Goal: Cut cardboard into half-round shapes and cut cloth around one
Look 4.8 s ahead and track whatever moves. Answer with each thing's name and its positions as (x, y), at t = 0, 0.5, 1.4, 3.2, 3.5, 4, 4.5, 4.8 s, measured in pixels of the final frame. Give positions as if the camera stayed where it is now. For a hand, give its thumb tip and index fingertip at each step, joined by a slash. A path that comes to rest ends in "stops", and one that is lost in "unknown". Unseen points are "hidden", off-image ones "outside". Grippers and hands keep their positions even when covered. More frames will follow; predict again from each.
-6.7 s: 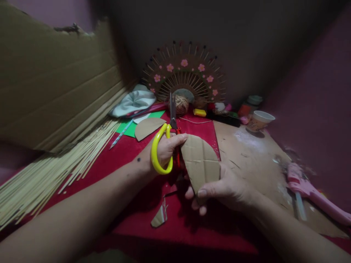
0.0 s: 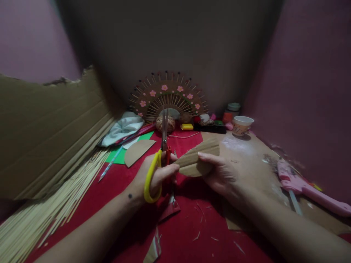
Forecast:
scissors with yellow and red handles: (163, 153) (169, 163) (169, 166) (141, 149) (167, 141) (175, 146) (170, 146) (171, 149)
creased half-round cardboard piece: (198, 158) (208, 148) (208, 148) (198, 142) (209, 137) (204, 155) (205, 158) (204, 159)
left hand: (180, 166)/(177, 161) (170, 170)/(165, 174) (166, 171)/(161, 175) (177, 157)/(168, 161) (191, 152)/(183, 156) (191, 162)/(183, 164) (183, 151)/(180, 163) (184, 157)/(180, 169)
right hand: (200, 152)/(198, 147) (206, 148)/(206, 136) (206, 149)/(207, 137) (166, 230)/(160, 220) (208, 143)/(200, 144) (217, 137)/(217, 144) (220, 138)/(218, 144) (220, 139)/(217, 145)

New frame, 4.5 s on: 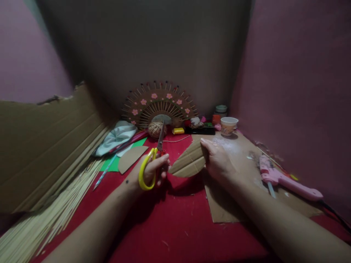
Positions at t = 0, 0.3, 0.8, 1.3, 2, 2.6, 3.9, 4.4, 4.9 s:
scissors with yellow and red handles: (157, 152) (159, 154) (159, 155) (159, 154) (160, 154) (158, 190) stops
creased half-round cardboard piece: (190, 160) (190, 161) (190, 160) (192, 149) (194, 149) (189, 152) (185, 175) (187, 180) (181, 175)
smooth half-round cardboard piece: (131, 159) (131, 159) (131, 159) (131, 159) (131, 159) (142, 151) (165, 169) (176, 175) (181, 169)
left hand: (170, 156)/(168, 167) (171, 160)/(168, 172) (169, 153)/(171, 166) (175, 160)/(173, 163) (172, 157)/(174, 166) (144, 156)/(140, 159) (168, 181)/(179, 158) (171, 181)/(182, 162) (169, 163)/(172, 168)
right hand: (202, 141)/(200, 147) (203, 141)/(201, 147) (203, 141)/(204, 145) (182, 162)/(180, 161) (187, 160)/(186, 161) (189, 166)/(185, 165) (186, 152)/(170, 178) (179, 162)/(175, 184) (182, 171)/(176, 180)

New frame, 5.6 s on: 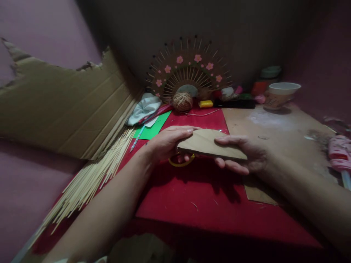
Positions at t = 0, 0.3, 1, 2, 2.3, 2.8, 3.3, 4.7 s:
creased half-round cardboard piece: (210, 148) (211, 147) (211, 148) (208, 137) (208, 137) (209, 138) (203, 129) (207, 125)
smooth half-round cardboard piece: (208, 143) (210, 143) (217, 143) (219, 133) (218, 132) (223, 134) (215, 126) (215, 121)
left hand: (195, 132)/(204, 130) (197, 134)/(203, 130) (204, 145)/(206, 147) (202, 146)/(203, 135) (200, 146)/(199, 136) (199, 141)/(201, 137) (188, 133)/(189, 125) (199, 131)/(201, 125)
right hand: (215, 142)/(208, 151) (215, 142)/(206, 151) (213, 144)/(204, 156) (213, 144)/(205, 147) (215, 148)/(202, 143) (213, 150)/(201, 134) (214, 150)/(206, 145) (217, 126)/(205, 135)

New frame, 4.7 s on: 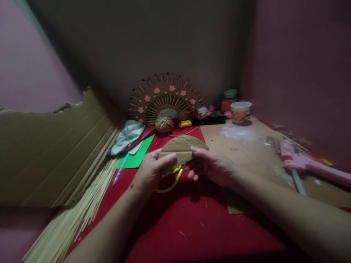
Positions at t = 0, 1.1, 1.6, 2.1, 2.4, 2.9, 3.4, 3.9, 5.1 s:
creased half-round cardboard piece: (183, 150) (192, 167) (194, 169) (192, 160) (190, 166) (188, 156) (183, 162) (182, 162) (183, 159)
smooth half-round cardboard piece: (183, 150) (193, 172) (194, 174) (192, 165) (189, 171) (188, 157) (181, 158) stops
left hand: (177, 157)/(179, 149) (181, 176)/(183, 163) (181, 178)/(183, 167) (177, 161)/(174, 140) (175, 161)/(176, 147) (184, 165)/(182, 154) (178, 163)/(185, 159) (176, 162)/(184, 159) (179, 163)/(184, 158)
right hand: (191, 150)/(183, 159) (185, 174)/(176, 162) (187, 174)/(178, 162) (194, 167)/(182, 151) (191, 177)/(179, 156) (189, 155)/(183, 152) (190, 163)/(185, 151) (192, 153)/(188, 136) (198, 144)/(190, 135)

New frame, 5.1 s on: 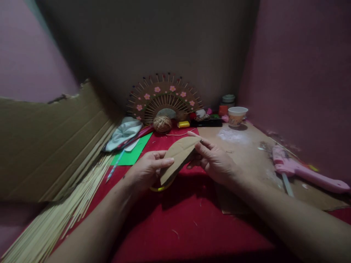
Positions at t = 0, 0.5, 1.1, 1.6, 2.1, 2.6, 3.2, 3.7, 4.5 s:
creased half-round cardboard piece: (180, 159) (183, 160) (183, 160) (180, 159) (181, 153) (189, 153) (194, 137) (192, 139) (187, 156)
smooth half-round cardboard piece: (179, 156) (181, 157) (181, 157) (179, 156) (181, 154) (189, 157) (195, 138) (192, 141) (188, 160)
left hand: (176, 162)/(181, 157) (177, 164)/(184, 160) (177, 163)/(183, 159) (174, 163)/(181, 153) (174, 161)/(176, 146) (171, 162)/(172, 145) (179, 165)/(175, 143) (175, 170)/(172, 141) (172, 163)/(173, 156)
right hand: (196, 144)/(188, 135) (186, 168)/(186, 139) (185, 167)/(184, 142) (192, 155)/(183, 137) (190, 162)/(186, 132) (186, 163)/(179, 144) (210, 135)/(207, 133) (209, 136)/(199, 135) (191, 165)/(182, 150)

